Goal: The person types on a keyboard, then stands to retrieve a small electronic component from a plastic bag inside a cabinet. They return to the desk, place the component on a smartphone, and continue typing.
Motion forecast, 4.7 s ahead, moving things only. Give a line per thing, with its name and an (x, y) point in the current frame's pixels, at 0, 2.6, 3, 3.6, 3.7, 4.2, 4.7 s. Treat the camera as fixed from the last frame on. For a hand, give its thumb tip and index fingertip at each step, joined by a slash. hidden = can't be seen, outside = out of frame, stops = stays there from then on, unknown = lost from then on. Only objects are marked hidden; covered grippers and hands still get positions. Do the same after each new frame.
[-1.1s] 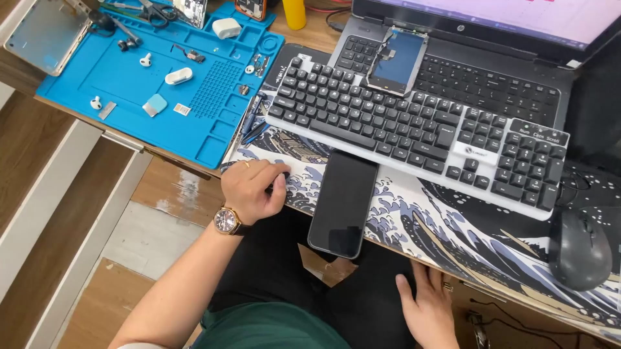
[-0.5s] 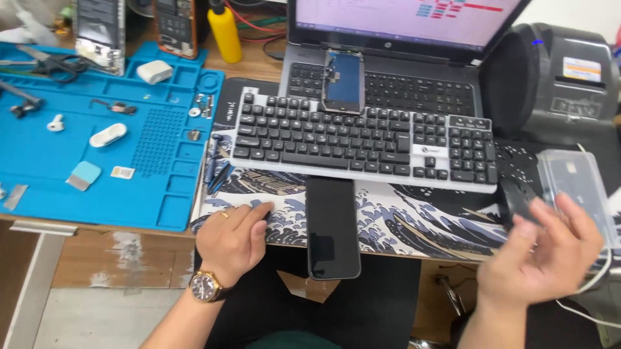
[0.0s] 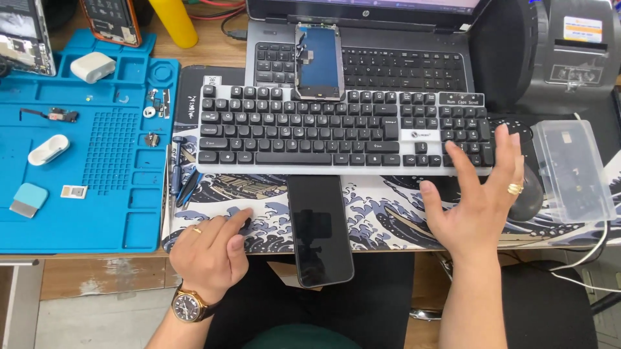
left hand: (235, 237)/(248, 209) (277, 167)/(260, 140) (277, 169)/(256, 143) (291, 174)/(263, 153) (289, 174)/(266, 148) (283, 161)/(267, 137) (279, 157)/(263, 138)

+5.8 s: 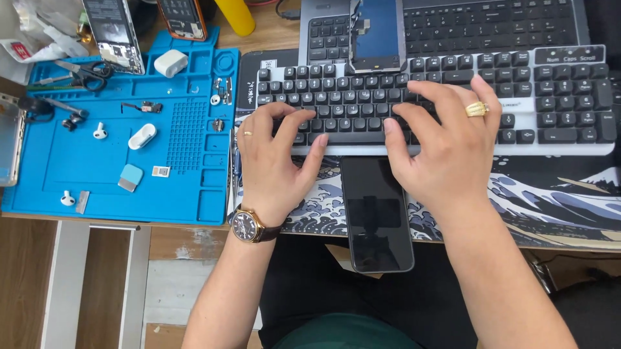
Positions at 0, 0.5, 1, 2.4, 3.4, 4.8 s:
left hand: (322, 135)/(311, 116) (330, 141)/(317, 129) (332, 141)/(316, 110) (338, 139)/(309, 94) (333, 138)/(308, 98) (356, 145)/(330, 96)
right hand: (390, 114)/(396, 112) (395, 113)/(399, 116) (394, 113)/(402, 108) (367, 122)/(387, 98) (406, 113)/(403, 99) (373, 127)/(385, 113)

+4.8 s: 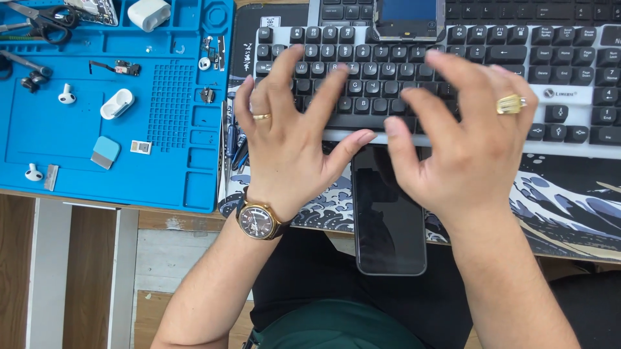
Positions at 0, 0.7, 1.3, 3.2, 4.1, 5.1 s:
left hand: (371, 132)/(342, 69) (334, 109)/(323, 107) (327, 111)/(315, 107) (337, 126)/(316, 83) (333, 127)/(315, 85) (334, 129)/(316, 93)
right hand: (393, 112)/(409, 94) (385, 125)/(398, 121) (427, 84)/(467, 41) unknown

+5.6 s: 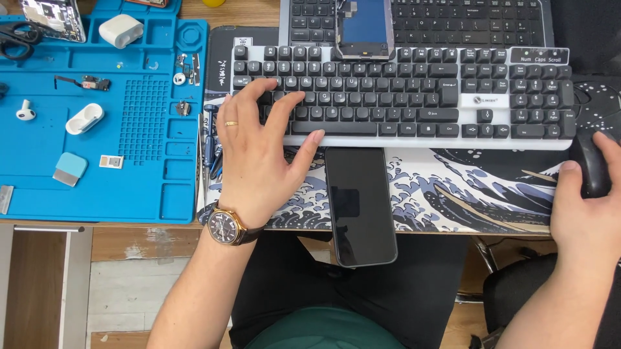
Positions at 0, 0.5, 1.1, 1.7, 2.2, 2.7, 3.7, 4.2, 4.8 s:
black smartphone: (361, 207) (361, 207) (371, 233) (479, 227) (490, 253) hidden hidden outside hidden
black computer mouse: (591, 165) (598, 164) (599, 184) (599, 184) (599, 184) (599, 184) (599, 184) (599, 184) hidden
black mesh-back office chair: (534, 301) (534, 301) (534, 301) (567, 314) (582, 344) (617, 341) stops
left hand: (317, 129)/(299, 99) (324, 131)/(306, 101) (316, 282)/(396, 238) (449, 253)/(428, 177) (448, 253)/(443, 219) outside outside outside outside
right hand: (574, 165)/(596, 135) (596, 168)/outside outside outside outside outside outside outside outside

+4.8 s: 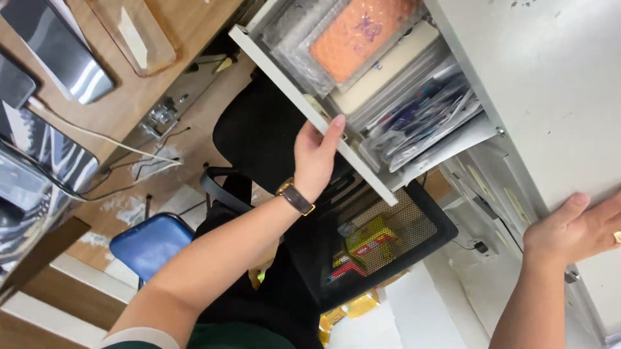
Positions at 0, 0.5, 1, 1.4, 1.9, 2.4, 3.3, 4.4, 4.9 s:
gray metal cabinet drawer: (364, 82) (373, 123) (379, 130) stops
bunch of clear plastic bags with black flex cables: hidden hidden hidden hidden hidden hidden (396, 151) (386, 127) (381, 140)
left hand: (339, 118)/(338, 126) (310, 128)/(299, 131) (391, 198)/(383, 173) (408, 191)/(406, 186) (394, 189)/(395, 184) (397, 190)/(397, 184) (394, 188)/(396, 186) (396, 188)/(402, 181) (394, 191)/(400, 180)
right hand: (587, 197)/outside (589, 206)/outside (575, 213)/(613, 190) (498, 188)/(488, 195) (391, 121)/(390, 123) (397, 154)/(386, 136) (410, 122)/(402, 134) (411, 116)/(410, 117) (402, 130)/(405, 131)

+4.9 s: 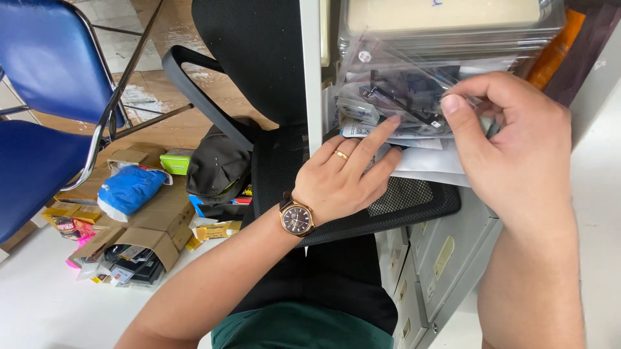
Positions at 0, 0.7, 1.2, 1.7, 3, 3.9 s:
bunch of clear plastic bags with black flex cables: (408, 92) (556, 96) outside outside stops
left hand: (378, 161)/(393, 154) (389, 166)/(400, 154) (401, 163)/(410, 152) (407, 165)/(411, 150) (387, 160)/(400, 139) (386, 154)/(405, 133)
right hand: (452, 95)/(450, 100) (619, 148)/outside outside outside (444, 121)/(435, 118) (438, 124)/(433, 110)

